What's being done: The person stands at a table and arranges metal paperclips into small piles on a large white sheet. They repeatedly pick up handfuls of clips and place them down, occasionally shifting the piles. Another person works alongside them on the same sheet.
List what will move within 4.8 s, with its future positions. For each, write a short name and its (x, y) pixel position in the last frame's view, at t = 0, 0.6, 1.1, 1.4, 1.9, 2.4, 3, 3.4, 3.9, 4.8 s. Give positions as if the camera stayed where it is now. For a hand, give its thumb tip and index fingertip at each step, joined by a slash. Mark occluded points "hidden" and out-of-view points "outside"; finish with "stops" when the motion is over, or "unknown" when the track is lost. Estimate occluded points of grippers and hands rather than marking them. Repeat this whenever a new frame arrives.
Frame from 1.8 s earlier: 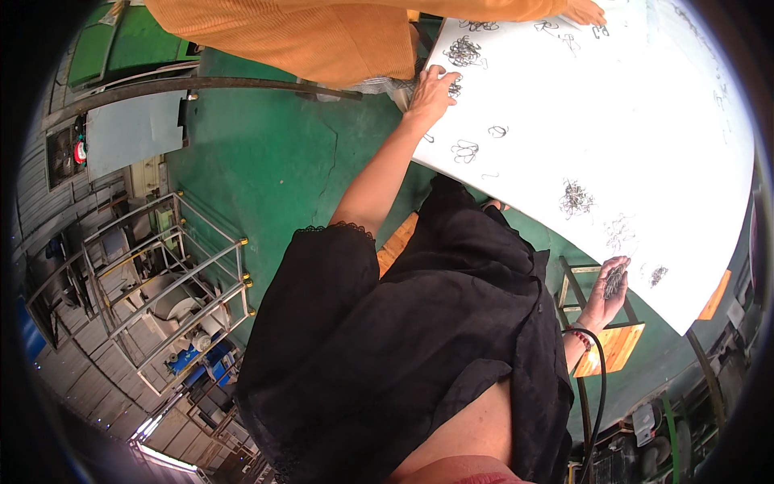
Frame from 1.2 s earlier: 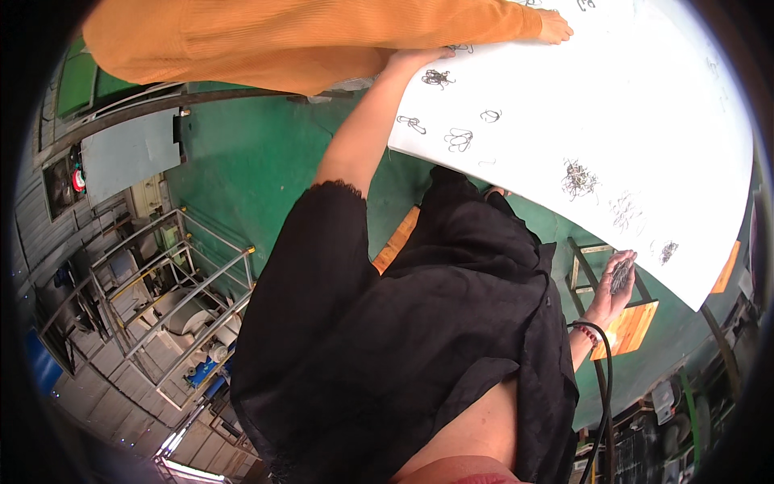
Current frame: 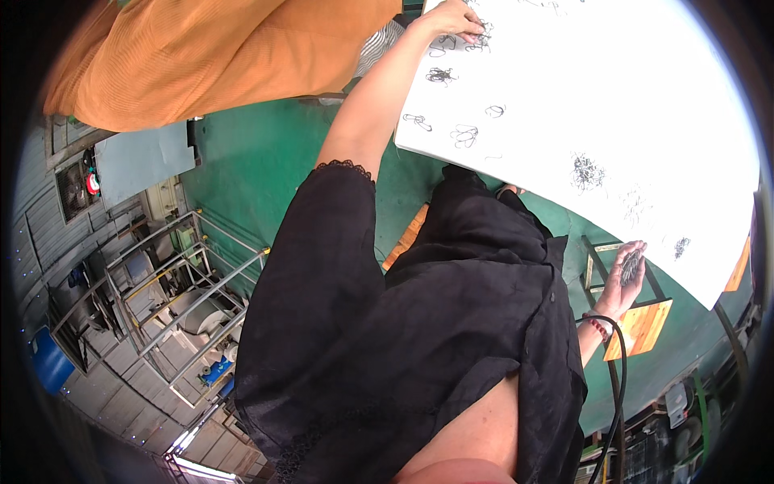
bunch of silver paperclips: (630, 267) (629, 268) (635, 251) (633, 250) (631, 253) (635, 246) (622, 285) (626, 282) (637, 247) (625, 256)
left hand: (481, 31)/(482, 30) (442, 52)/(445, 38) (423, 71)/(420, 68) (427, 66)/(428, 63) (427, 92)/(421, 88) (421, 88)/(417, 79) (606, 172)/(608, 167) (624, 173)/(626, 170) (425, 65)/(422, 63) (469, 72)/(469, 70)
right hand: (643, 259)/(645, 242) (641, 263)/(642, 246) (647, 243)/(648, 227) (645, 242)/(646, 225) (643, 247)/(645, 231) (647, 240)/(648, 222) (637, 284)/(639, 267) (637, 278)/(641, 264) (648, 240)/(649, 223) (639, 249)/(641, 233)

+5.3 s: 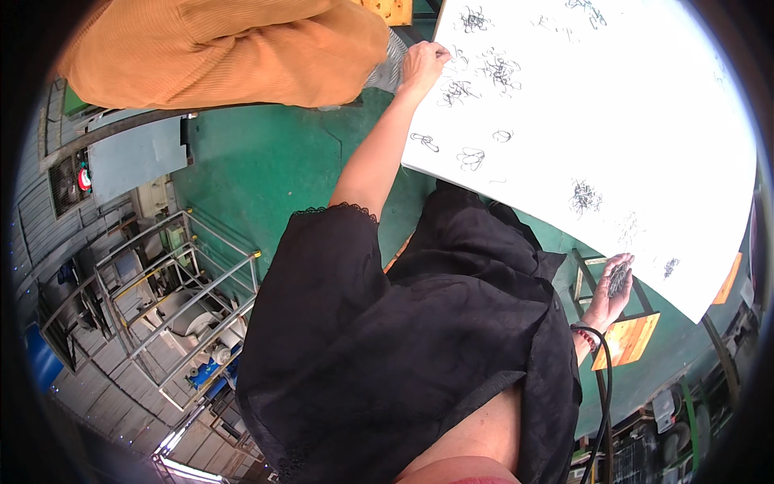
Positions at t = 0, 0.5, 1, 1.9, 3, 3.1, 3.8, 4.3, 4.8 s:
left hand: (451, 57)/(444, 53) (454, 64)/(455, 62) (456, 59)/(451, 56) (531, 16)/(527, 9) (464, 69)/(449, 54) (466, 61)/(464, 51) (466, 42)/(492, 35) (453, 75)/(453, 60) (501, 58)/(496, 56)

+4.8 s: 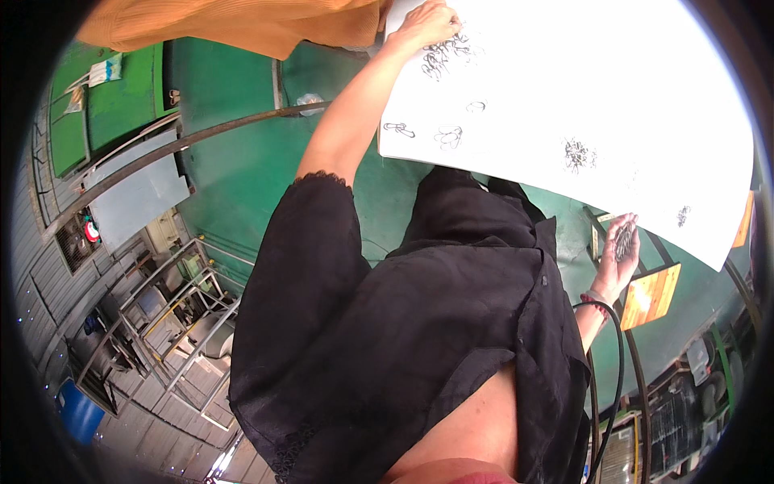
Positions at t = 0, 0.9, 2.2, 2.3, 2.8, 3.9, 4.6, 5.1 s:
bunch of silver paperclips: (624, 241) (626, 240) (626, 251) (621, 249) (629, 255) (630, 272) stops
dense pile of metal paperclips: (577, 154) (577, 154) (577, 154) (577, 154) (577, 154) (595, 157) (592, 146) (598, 151)
small pile of dark paperclips: (434, 62) (450, 46) hidden hidden hidden hidden hidden hidden
left hand: (456, 27)/(451, 26) (445, 62)/(446, 16) (544, 139)/(554, 114) (549, 123)/(561, 107) (544, 63)/(541, 56) (587, 170)/(595, 145) (585, 158)/(595, 137) (585, 168)/(600, 147)
right hand: (636, 235)/(637, 216) (638, 234)/(637, 216) (639, 248)/(637, 230) (636, 244)/(634, 228) (642, 252)/(643, 236) (643, 271)/(644, 254) (643, 280)/(646, 266) (642, 278)/(645, 258)

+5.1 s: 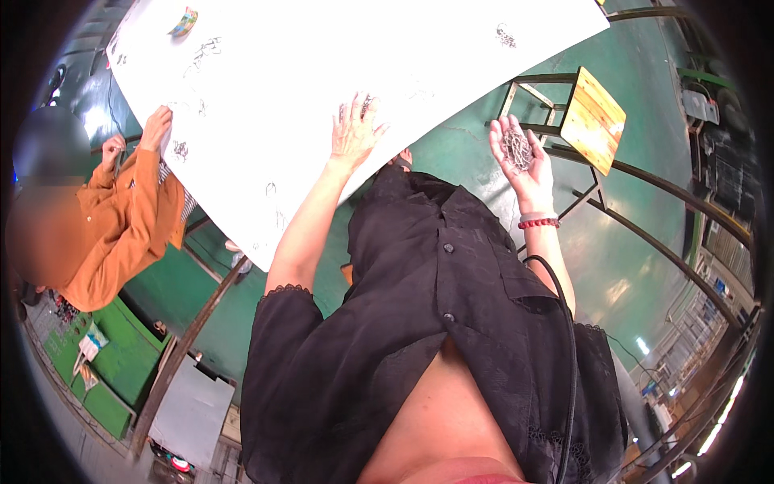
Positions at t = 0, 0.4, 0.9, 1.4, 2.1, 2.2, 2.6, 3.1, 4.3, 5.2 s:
bunch of silver paperclips: (516, 149) (489, 142) (459, 89) (449, 85) (489, 83) (495, 82) (495, 83) (521, 107) (497, 101) (516, 106)
dense pile of metal paperclips: (365, 109) (358, 102) (343, 78) (309, 98) (311, 121) stops
loose pile of silver paperclips: (421, 92) (421, 92) (421, 92) (421, 92) (421, 92) (421, 92) hidden hidden (381, 64) (391, 69)
left hand: (388, 125)/(376, 98) (376, 106)/(372, 100) (357, 74)/(354, 74) (299, 79)/(305, 81) (329, 101)/(324, 100) (328, 99)/(323, 98) (357, 98)/(356, 89) (437, 103)/(418, 59) (377, 58)/(384, 55) (394, 70)/(398, 66)
right hand: (529, 134)/(511, 117) (507, 124)/(478, 105) (470, 74)/(444, 64) (454, 67)/(431, 61) (491, 68)/(474, 57) (495, 67)/(478, 55) (502, 68)/(483, 56) (528, 94)/(516, 79) (505, 85)/(484, 77) (526, 92)/(510, 81)

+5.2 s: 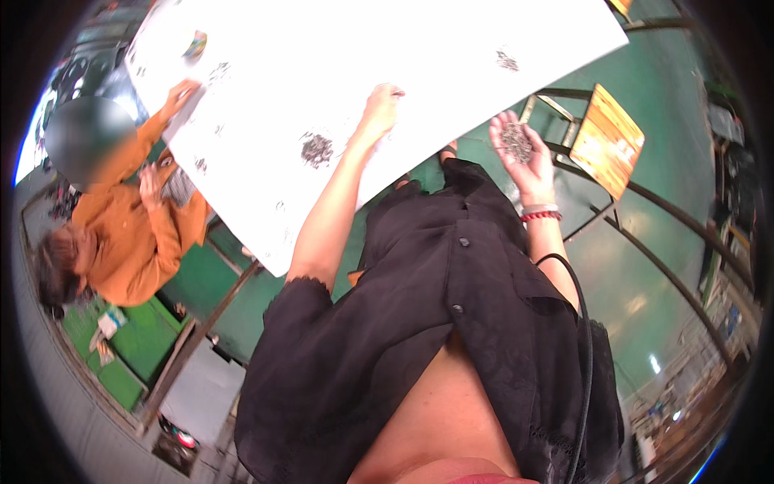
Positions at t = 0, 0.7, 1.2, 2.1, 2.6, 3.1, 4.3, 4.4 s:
bunch of silver paperclips: (516, 143) (544, 124) (537, 131) (554, 157) (547, 155) (525, 154) (582, 168) (585, 177)
left hand: (397, 97)/(401, 92) (304, 143)/(294, 135) (350, 142)/(353, 124) (419, 102)/(426, 81) (446, 98)/(445, 85) (528, 151)/(537, 138) (516, 71)/(513, 44) (525, 85)/(521, 50)
right hand: (529, 129)/(512, 116) (553, 111)/(540, 92) (547, 118)/(536, 99) (567, 147)/(557, 130) (559, 145)/(550, 128) (529, 127)/(518, 119) (597, 162)/(587, 145) (598, 170)/(589, 154)

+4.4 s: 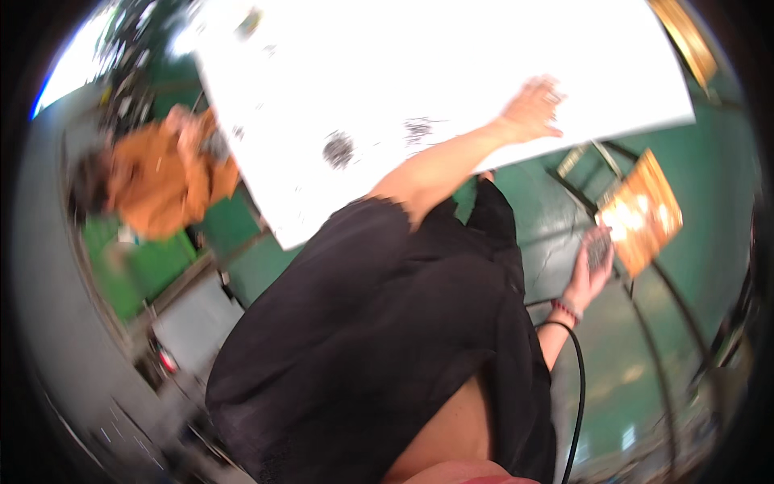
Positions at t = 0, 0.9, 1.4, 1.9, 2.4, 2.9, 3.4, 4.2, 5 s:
bunch of silver paperclips: (597, 250) (602, 240) (597, 216) (591, 204) (573, 166) (578, 158) (597, 183) (578, 170) (584, 173)
small pile of metal paperclips: (550, 97) (356, 100) hidden hidden hidden hidden hidden hidden hidden
left hand: (562, 135)/(568, 95) (369, 108)/(372, 96) (318, 102)/(324, 82) (374, 157)/(378, 141) (374, 190)/(341, 170) (364, 159)/(326, 157) (375, 143)/(335, 123) (355, 127)/(352, 128) (416, 140)/(403, 121)
right hand: (613, 248)/(611, 227) (614, 234)/(616, 214) (610, 212)/(609, 185) (598, 199)/(599, 172) (582, 151)/(570, 124) (583, 143)/(573, 115) (604, 171)/(599, 144) (585, 157)/(578, 131) (592, 164)/(585, 141)

